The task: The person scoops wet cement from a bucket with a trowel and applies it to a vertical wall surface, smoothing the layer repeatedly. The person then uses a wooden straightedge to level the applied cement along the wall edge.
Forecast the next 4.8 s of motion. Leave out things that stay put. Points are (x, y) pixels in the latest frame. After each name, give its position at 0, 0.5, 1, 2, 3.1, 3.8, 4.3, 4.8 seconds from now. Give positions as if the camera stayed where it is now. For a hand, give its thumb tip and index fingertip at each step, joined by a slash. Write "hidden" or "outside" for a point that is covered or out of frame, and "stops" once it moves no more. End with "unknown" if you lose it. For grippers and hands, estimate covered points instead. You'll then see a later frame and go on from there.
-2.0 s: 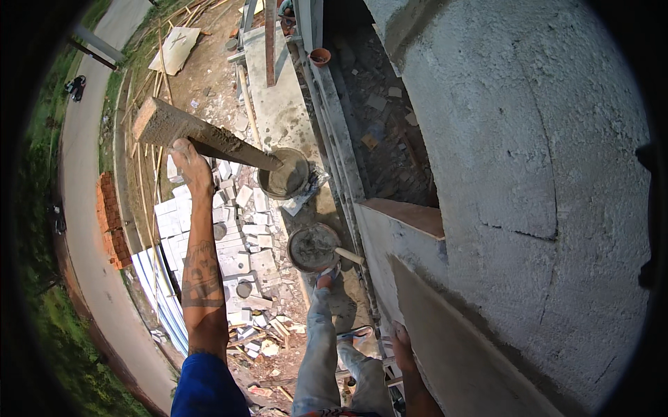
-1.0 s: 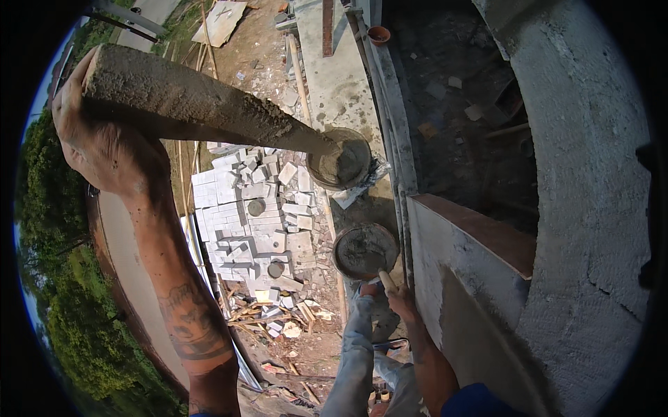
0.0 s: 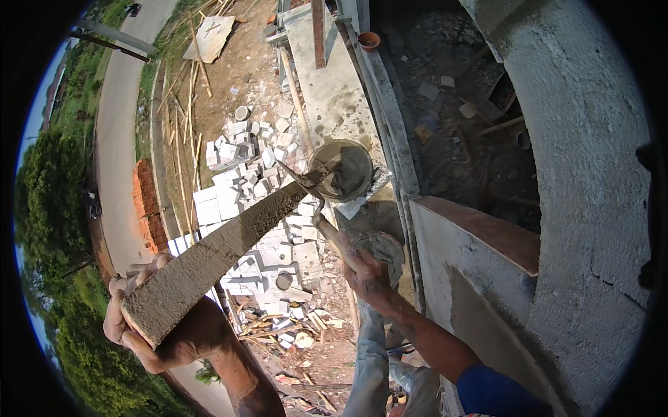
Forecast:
long wooden straightedge: (230, 242) (237, 235) (243, 230) (244, 223) (243, 206) (265, 223) (254, 270) (259, 282)
wooden-handled trowel: (317, 214) (311, 240) (347, 184) (335, 213) (324, 199) (333, 186) (330, 218) (356, 197)
left hand: (129, 337)/(117, 293) (138, 352)/(98, 301) (111, 349)/(87, 285) (127, 297)/(93, 252) (95, 271)/(76, 243) (114, 340)/(123, 270) unknown
right hand: (345, 265)/(344, 237) (342, 284)/(342, 258) (355, 216)/(360, 199) (353, 276)/(362, 244) (317, 242)/(326, 222) (329, 219)/(339, 201) (353, 252)/(356, 237) (373, 221)/(373, 207)

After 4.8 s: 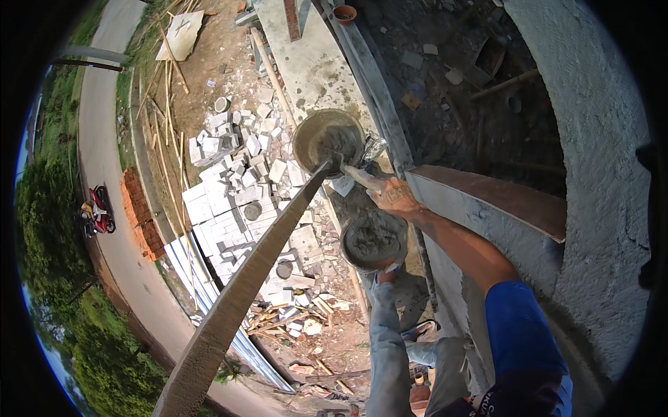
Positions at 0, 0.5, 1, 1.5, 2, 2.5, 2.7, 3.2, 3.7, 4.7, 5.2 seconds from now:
long wooden straightedge: (245, 284) (242, 287) (253, 376) outside (480, 416) (473, 332) (475, 322) (482, 323) (496, 342) (514, 378) (523, 400)
wooden-handled trowel: (349, 170) (367, 176) (396, 250) (411, 281) stops
right hand: (371, 194)/(370, 179) (384, 207)/(386, 191) (396, 277)/(409, 257) (465, 387)/(447, 372) (464, 411)/(468, 402) (472, 383)/(469, 376) (478, 375)/(474, 367) (483, 375)/(481, 368) (488, 390)/(487, 383) (498, 416)/(500, 411) outside

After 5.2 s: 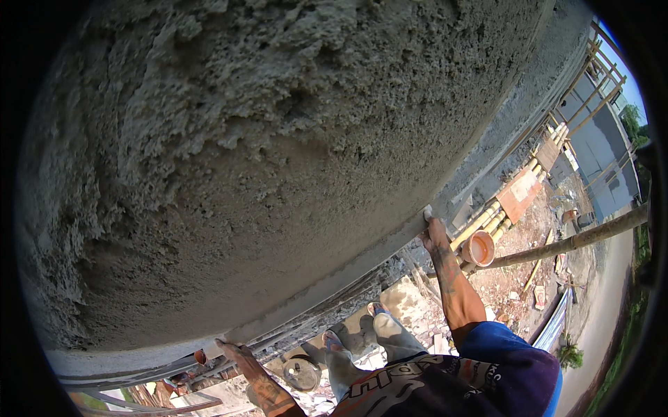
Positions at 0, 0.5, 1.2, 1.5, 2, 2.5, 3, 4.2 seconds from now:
long wooden straightedge: (332, 285) (329, 284) (333, 283) (332, 283) (335, 278) (337, 276) (335, 274) (274, 302)
left hand: (212, 340)/(223, 335) (200, 343)/(209, 337) (207, 339)/(220, 341) (207, 339)/(219, 340) (198, 342)/(210, 340) (194, 345)/(202, 338) (185, 347)/(194, 342) (166, 356)/(169, 348)
right hand: (425, 213)/(422, 206) (437, 200)/(434, 196) (424, 214)/(424, 206) (428, 214)/(426, 206) (441, 202)/(436, 198) (447, 186)/(451, 186) (454, 176)/(456, 180) (490, 133)/(477, 129)

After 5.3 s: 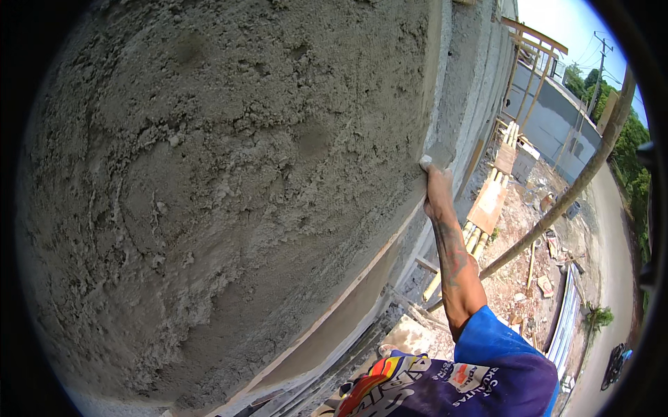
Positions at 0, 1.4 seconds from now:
right hand: (423, 161)/(422, 158) outside

